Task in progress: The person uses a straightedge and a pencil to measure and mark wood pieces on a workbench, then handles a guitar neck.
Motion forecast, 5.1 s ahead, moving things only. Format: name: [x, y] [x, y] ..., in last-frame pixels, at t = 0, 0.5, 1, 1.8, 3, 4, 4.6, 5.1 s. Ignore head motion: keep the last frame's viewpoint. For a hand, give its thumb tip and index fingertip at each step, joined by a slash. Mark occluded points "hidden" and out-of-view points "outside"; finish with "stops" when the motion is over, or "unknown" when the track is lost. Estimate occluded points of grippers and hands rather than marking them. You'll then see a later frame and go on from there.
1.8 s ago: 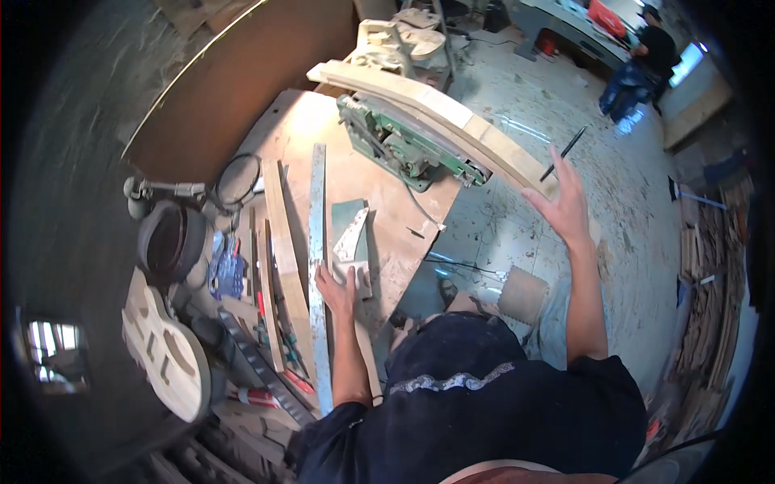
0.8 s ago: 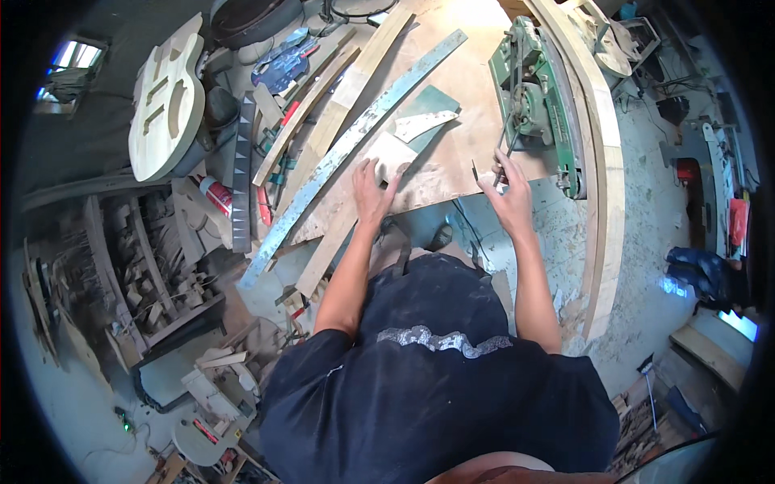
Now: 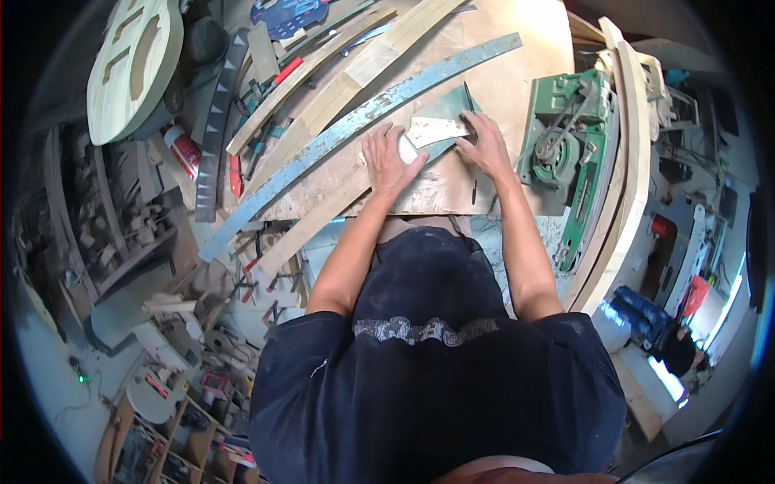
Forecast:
dark pencil: [470, 106] [457, 107] [466, 104] [485, 150] [433, 138] [428, 131] [430, 131] [437, 128]
dark fretboard with triangular inlays: [214, 125] [214, 125] [214, 125] [227, 106] [337, 204] stops
left hand: [425, 155]/[398, 127] [360, 187]/[327, 164] [302, 164]/[279, 152] [222, 184]/[198, 177] [273, 263]/[257, 256] [290, 264]/[269, 254] [285, 265]/[268, 248] [284, 266]/[268, 248]
right hand: [462, 140]/[467, 109] [458, 142]/[460, 115] [461, 135]/[464, 117] [470, 172]/[476, 155] [427, 150]/[426, 131] [427, 150]/[425, 137] [427, 148]/[425, 136] [431, 146]/[431, 131]

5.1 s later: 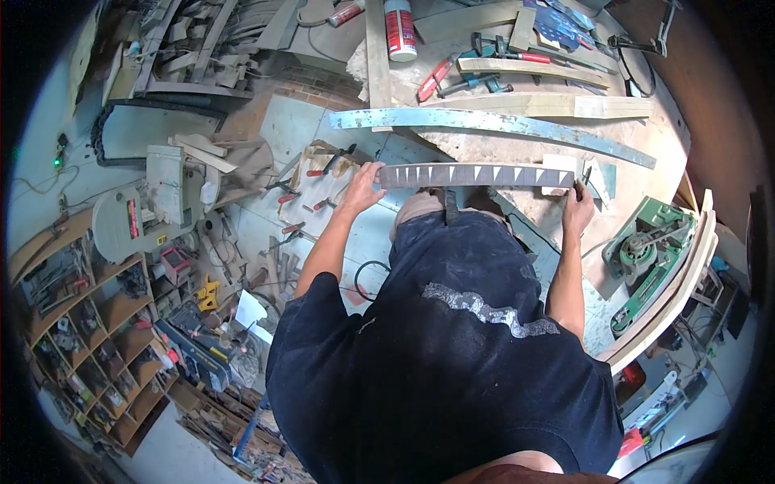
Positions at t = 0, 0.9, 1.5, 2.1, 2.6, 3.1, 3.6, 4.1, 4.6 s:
dark pencil: [585, 180] [578, 178] [576, 175] [604, 201] [599, 202] [582, 184] [613, 184] [595, 171] [590, 168]
white headstock template: [598, 180] [598, 180] [598, 180] [598, 180] [598, 180] [598, 180] [593, 177] [577, 177] [575, 175]
left hand: [384, 191]/[384, 165] [374, 190]/[377, 168] [376, 191]/[375, 166] [497, 184]/[500, 155] stops
right hand: [574, 188]/[578, 179] [566, 188]/[567, 186] [565, 184]/[568, 183] [591, 207]/[597, 198] [595, 203]/[595, 194] [581, 187]/[578, 178] [599, 193]/[604, 182] [588, 190]/[592, 176] [586, 190]/[588, 178]

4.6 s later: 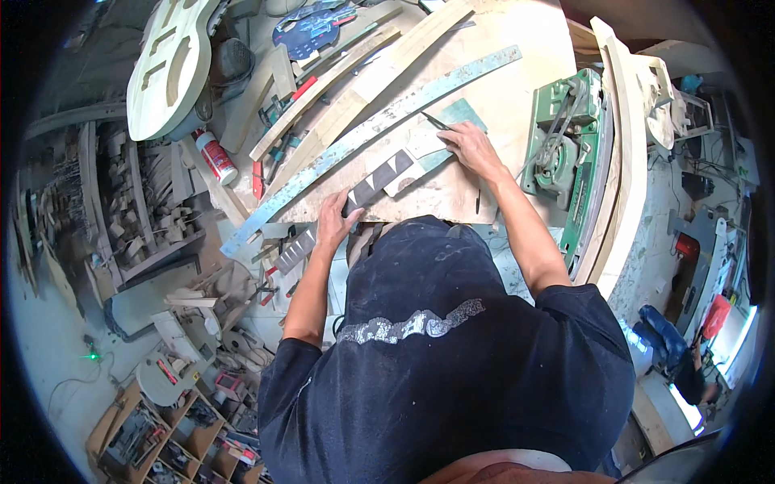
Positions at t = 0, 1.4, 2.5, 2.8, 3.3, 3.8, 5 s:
dark pencil: [438, 123] [437, 127] [436, 128] [436, 128] [435, 128] [457, 114] [468, 125]
right hand: [451, 147]/[443, 134] [451, 149]/[444, 137] [451, 149]/[443, 137] [450, 149]/[443, 136] [449, 149]/[443, 137] [459, 148]/[459, 125] [471, 153]/[471, 136]

